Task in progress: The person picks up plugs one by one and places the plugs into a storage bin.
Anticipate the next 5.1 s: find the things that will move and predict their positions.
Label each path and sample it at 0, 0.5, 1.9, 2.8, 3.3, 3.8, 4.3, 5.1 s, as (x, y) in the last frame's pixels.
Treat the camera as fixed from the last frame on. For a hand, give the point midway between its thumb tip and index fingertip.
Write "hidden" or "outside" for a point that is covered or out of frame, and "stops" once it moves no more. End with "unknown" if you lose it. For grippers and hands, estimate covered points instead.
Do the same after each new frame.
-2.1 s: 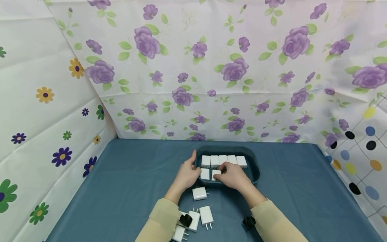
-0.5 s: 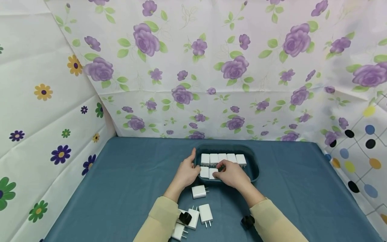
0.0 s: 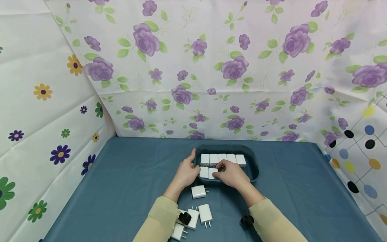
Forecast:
white plug adapter: (205, 212) (205, 212) (205, 212) (205, 212) (205, 213) (205, 214) (209, 214) (219, 174)
left hand: (194, 155) (194, 155) (195, 152) (209, 212) (208, 216) (207, 216) (212, 216) (223, 174)
right hand: (212, 170) (217, 158) (247, 150) stops

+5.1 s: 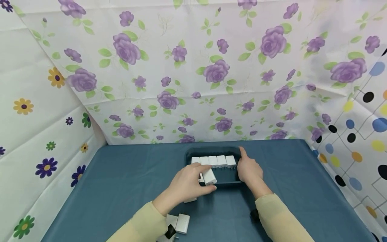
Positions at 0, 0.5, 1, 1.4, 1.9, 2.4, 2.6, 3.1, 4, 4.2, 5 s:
white plug adapter: (209, 176) (213, 169) (215, 172) (214, 174) stops
left hand: (212, 177) (214, 169) (216, 172) (215, 174) (215, 174) (215, 174) (215, 174) (215, 174) (214, 173) (214, 172) (192, 166)

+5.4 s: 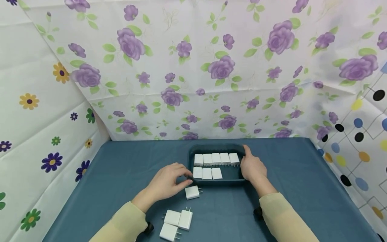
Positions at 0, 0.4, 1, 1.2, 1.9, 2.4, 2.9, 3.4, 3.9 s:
white plug adapter: (192, 192) (192, 191) (192, 193) (192, 193) (192, 193) (192, 193) (192, 193) (191, 193) (203, 192)
left hand: (191, 178) (194, 190) (195, 191) (195, 192) (195, 192) (195, 192) (195, 192) (195, 193) (206, 190)

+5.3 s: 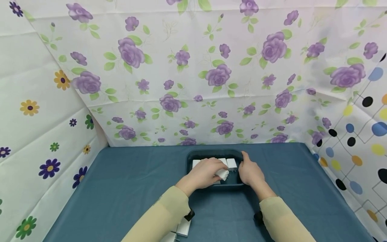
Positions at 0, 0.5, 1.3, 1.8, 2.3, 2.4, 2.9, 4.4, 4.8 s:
left hand: (222, 173) (226, 173) (225, 178) (224, 178) (223, 174) (223, 174) (221, 174) (198, 175) (178, 200)

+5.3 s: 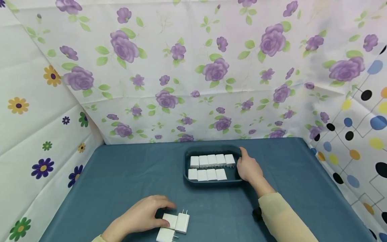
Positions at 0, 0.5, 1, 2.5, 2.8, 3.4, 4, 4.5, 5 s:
white plug adapter: (170, 220) (169, 220) (169, 219) (167, 208) (168, 205) (184, 196) (209, 184) (224, 170) (230, 167)
left hand: (173, 214) (174, 216) (174, 217) (173, 206) (174, 202) (190, 193) (212, 177) (225, 163) (230, 165)

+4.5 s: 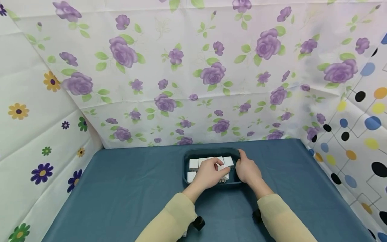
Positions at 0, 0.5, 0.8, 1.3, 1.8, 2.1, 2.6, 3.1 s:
white plug adapter: (223, 172) (229, 169) (230, 171) (231, 173) stops
left hand: (224, 165) (229, 168) (229, 170) (230, 172) (228, 172) (230, 175) (233, 172) (232, 168)

